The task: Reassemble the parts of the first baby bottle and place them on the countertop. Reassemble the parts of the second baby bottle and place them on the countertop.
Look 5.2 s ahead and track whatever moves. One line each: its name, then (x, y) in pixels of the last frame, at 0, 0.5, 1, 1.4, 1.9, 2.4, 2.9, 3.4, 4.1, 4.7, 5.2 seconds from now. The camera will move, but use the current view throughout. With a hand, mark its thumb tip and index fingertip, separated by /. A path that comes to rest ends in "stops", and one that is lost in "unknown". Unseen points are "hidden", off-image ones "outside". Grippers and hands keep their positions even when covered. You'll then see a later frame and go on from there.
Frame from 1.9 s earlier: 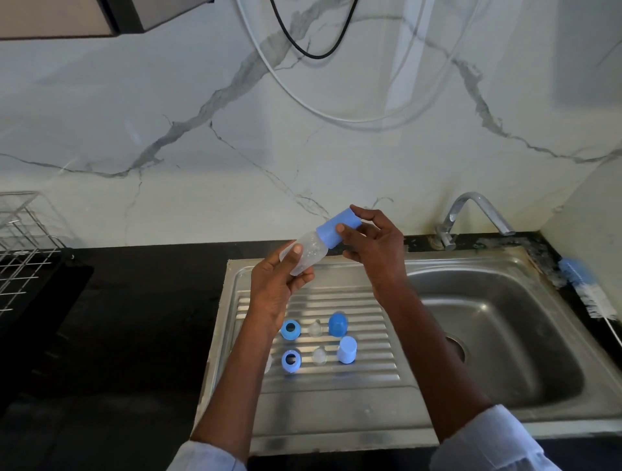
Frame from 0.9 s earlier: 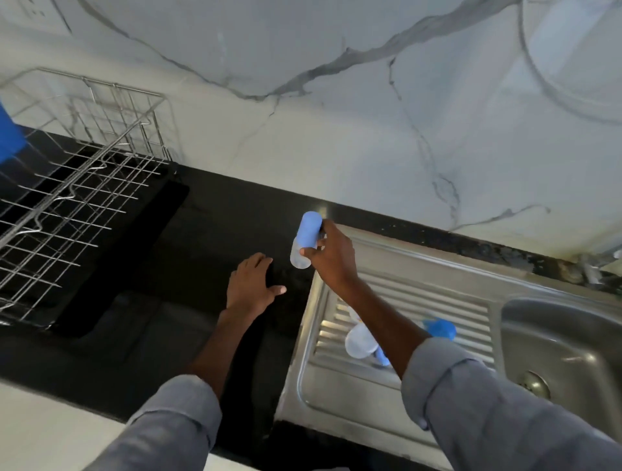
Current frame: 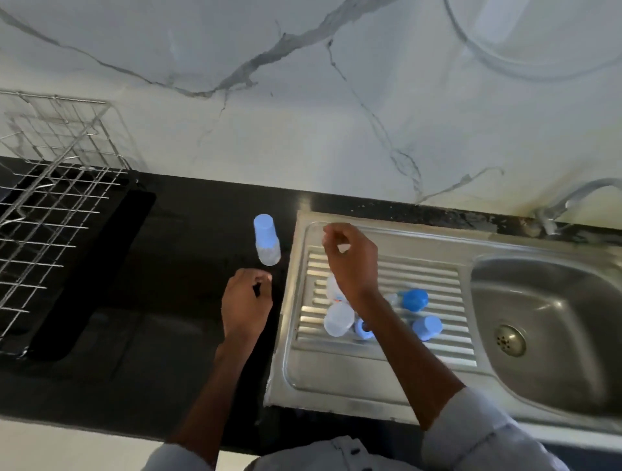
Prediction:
bright blue collar ring: (365, 296) (365, 296) (369, 268) (400, 242) (386, 241) (406, 234) (450, 239) (469, 256) (462, 259) (443, 249) (455, 255)
clear silicone nipple: (391, 299) (391, 299) (391, 299) (391, 299) (389, 295) (480, 229) (534, 242) (501, 262) (461, 259) (451, 253) (452, 250)
left hand: (270, 280)/(273, 277) (369, 257)/(379, 251) (367, 247)/(372, 238) (413, 255)/(405, 233) (402, 254)/(388, 230) (424, 246)/(409, 224) (469, 254)/(455, 229) (485, 277)/(481, 246) (463, 262)/(471, 246) (448, 257)/(452, 241) (462, 240)/(461, 253)
right hand: (333, 242)/(332, 234) (374, 299)/(373, 281) (371, 270)/(374, 263) (415, 241)/(398, 256) (395, 293)/(394, 288) (489, 231)/(491, 230) (535, 234)/(541, 234) (523, 239)/(505, 251) (483, 258)/(482, 251) (471, 258)/(462, 247) (475, 253)/(464, 247)

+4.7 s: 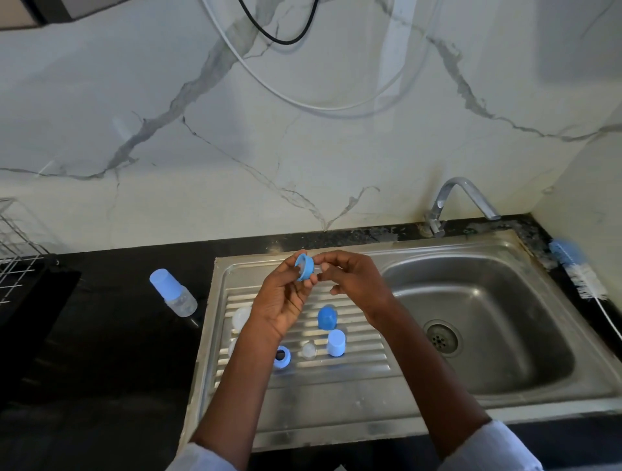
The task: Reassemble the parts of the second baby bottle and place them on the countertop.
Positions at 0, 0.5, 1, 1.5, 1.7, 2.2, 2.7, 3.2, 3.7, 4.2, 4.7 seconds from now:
bright blue collar ring: (304, 266) (317, 269) (310, 269) (312, 261) (313, 261) (316, 256) (317, 261) (321, 255) (318, 265) (321, 266) (317, 261)
clear silicone nipple: (315, 268) (314, 264) (314, 260) (320, 260) (321, 259) (323, 258) (323, 258) (330, 257) (323, 259) (327, 263) (329, 253)
left hand: (306, 272)/(308, 257) (312, 255)/(321, 267) (306, 256)/(313, 265) (315, 260)/(321, 259) (312, 255)/(314, 264) (320, 263)/(321, 261) (310, 257)/(317, 259) (330, 264)/(325, 258) (312, 263)/(320, 265) (316, 259)/(322, 265) (318, 256)/(323, 259)
right hand: (324, 269)/(314, 261) (326, 264)/(317, 260) (319, 267)/(315, 255) (330, 256)/(328, 260) (328, 253)/(327, 258) (325, 251)/(328, 255) (323, 258)/(327, 248) (333, 243)/(335, 256) (323, 258)/(330, 254) (330, 256)/(333, 265) (325, 252)/(329, 251)

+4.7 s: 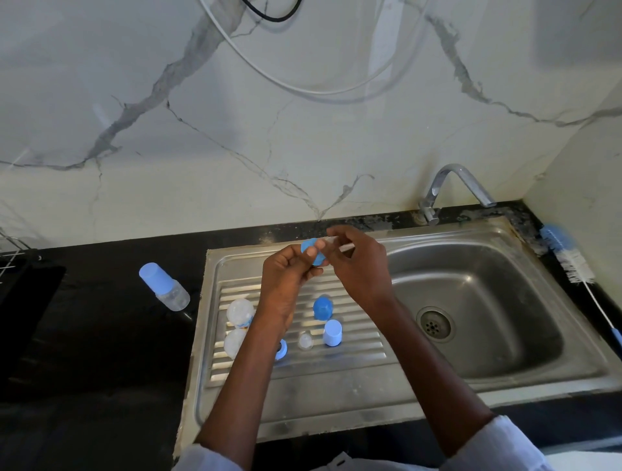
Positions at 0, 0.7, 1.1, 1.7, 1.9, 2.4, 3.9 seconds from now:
bright blue collar ring: (313, 252) (313, 254) (321, 263) (324, 264) (322, 261) (336, 236) (200, 279)
clear silicone nipple: (326, 244) (318, 250) (323, 253) (331, 260) (337, 261) (345, 234) (186, 279)
left hand: (314, 247)/(319, 250) (304, 249)/(311, 252) (316, 253)/(327, 256) (323, 264)/(328, 267) (327, 271)/(324, 272) (276, 291)/(277, 281) (192, 271)/(204, 274)
right hand: (322, 243)/(326, 242) (319, 252)/(324, 238) (329, 254)/(327, 253) (332, 248)/(341, 265) (328, 262)/(329, 259) (330, 249)/(340, 228) (227, 316)/(238, 290)

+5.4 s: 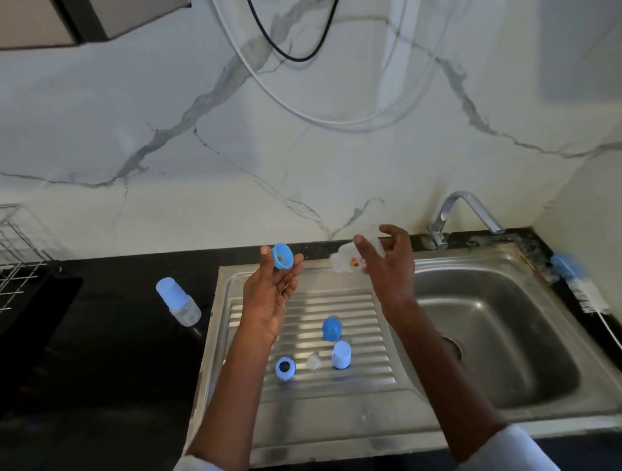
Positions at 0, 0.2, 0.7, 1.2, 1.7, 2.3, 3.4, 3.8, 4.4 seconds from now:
bright blue collar ring: (283, 256) (290, 251) (296, 256) (301, 257) (297, 261) (297, 263) (284, 268) (293, 258) (291, 259)
clear silicone nipple: (281, 257) (288, 252) (279, 258) (285, 254) (281, 256) (282, 258) (281, 253) (296, 245) (294, 246)
clear printed bottle body: (356, 255) (336, 239) (326, 254) (330, 263) (324, 268) (325, 270) (288, 293) (288, 283) (288, 284)
dark blue dome cap: (331, 329) (331, 329) (331, 329) (331, 329) (331, 329) (331, 329) (331, 329) (325, 319) (368, 247)
left hand: (268, 247)/(288, 254) (277, 245)/(291, 252) (289, 254)/(296, 253) (298, 259)/(298, 247) (295, 261)/(295, 249) (294, 264)/(294, 254) (294, 275)/(292, 269) (293, 262)/(292, 266) (286, 265)/(291, 268)
right hand: (358, 235)/(374, 225) (340, 239)/(353, 221) (326, 267)/(337, 235) (341, 253)/(338, 255) (333, 259)/(333, 262) (326, 269)/(331, 259) (319, 298)/(335, 299) (326, 319)/(330, 305) (365, 248)/(375, 234)

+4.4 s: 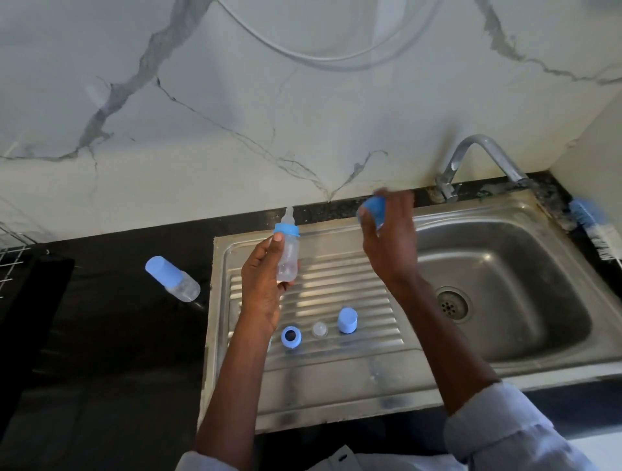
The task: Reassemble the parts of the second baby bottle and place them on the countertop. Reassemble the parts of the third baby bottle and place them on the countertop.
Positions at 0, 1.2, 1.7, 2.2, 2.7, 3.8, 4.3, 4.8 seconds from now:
bright blue collar ring: (287, 230) (378, 239) (378, 243) hidden hidden hidden hidden hidden
clear printed bottle body: (286, 258) (341, 255) (342, 257) (292, 279) (183, 322) stops
dark blue dome cap: (372, 211) (396, 229) (390, 235) (323, 244) (171, 301) (161, 307) stops
light blue collar ring: (291, 337) (291, 337) (291, 337) (291, 337) hidden hidden (294, 333) (302, 277)
left hand: (282, 238)/(288, 240) (368, 248)/(351, 241) (368, 249)/(350, 246) (273, 259)/(294, 259) (180, 354)/(161, 331) (158, 364)/(159, 350) (229, 340)/(231, 324) (253, 338)/(252, 321)
right hand: (368, 213)/(380, 195) (398, 236)/(393, 211) (391, 242)/(389, 218) (309, 269)/(310, 242) (166, 322)/(176, 291) (225, 309)/(210, 299) (289, 354)/(294, 329) (304, 292)/(313, 276)

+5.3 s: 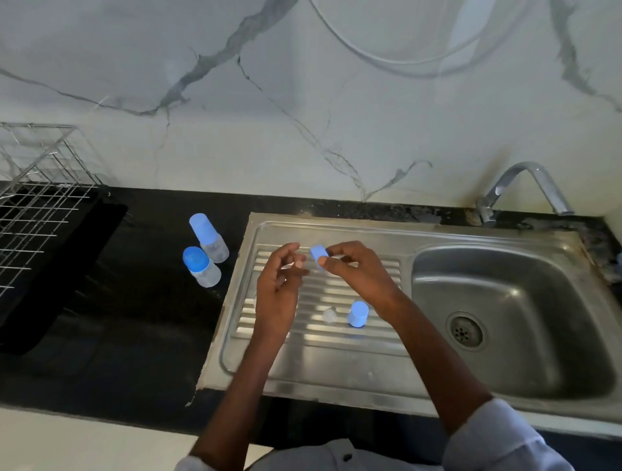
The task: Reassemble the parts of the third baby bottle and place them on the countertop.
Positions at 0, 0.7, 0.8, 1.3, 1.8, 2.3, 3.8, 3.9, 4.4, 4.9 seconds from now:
light blue collar ring: (320, 254) (286, 242) (283, 238) (283, 235) (289, 214) (295, 221) (361, 237) (364, 236) (375, 235) (356, 233)
clear silicone nipple: (329, 315) (329, 315) (329, 315) (326, 256) (355, 239) (376, 196) (361, 238) (364, 237) (374, 236) (369, 237)
left hand: (298, 262)/(300, 248) (283, 245)/(282, 241) (279, 243)/(279, 234) (297, 235)/(285, 220) (297, 213)/(287, 205) (297, 217)/(296, 212) (350, 233)/(358, 226) (354, 231)/(363, 226) (367, 232)/(378, 221) (358, 235)/(360, 223)
right hand: (320, 259)/(324, 256) (320, 290)/(325, 286) (328, 312)/(329, 298) (330, 253)/(333, 249) (369, 224)/(366, 226) (366, 210)/(370, 203) (367, 233)/(365, 234) (368, 233)/(368, 232) (380, 232)/(389, 232) (377, 237)/(373, 229)

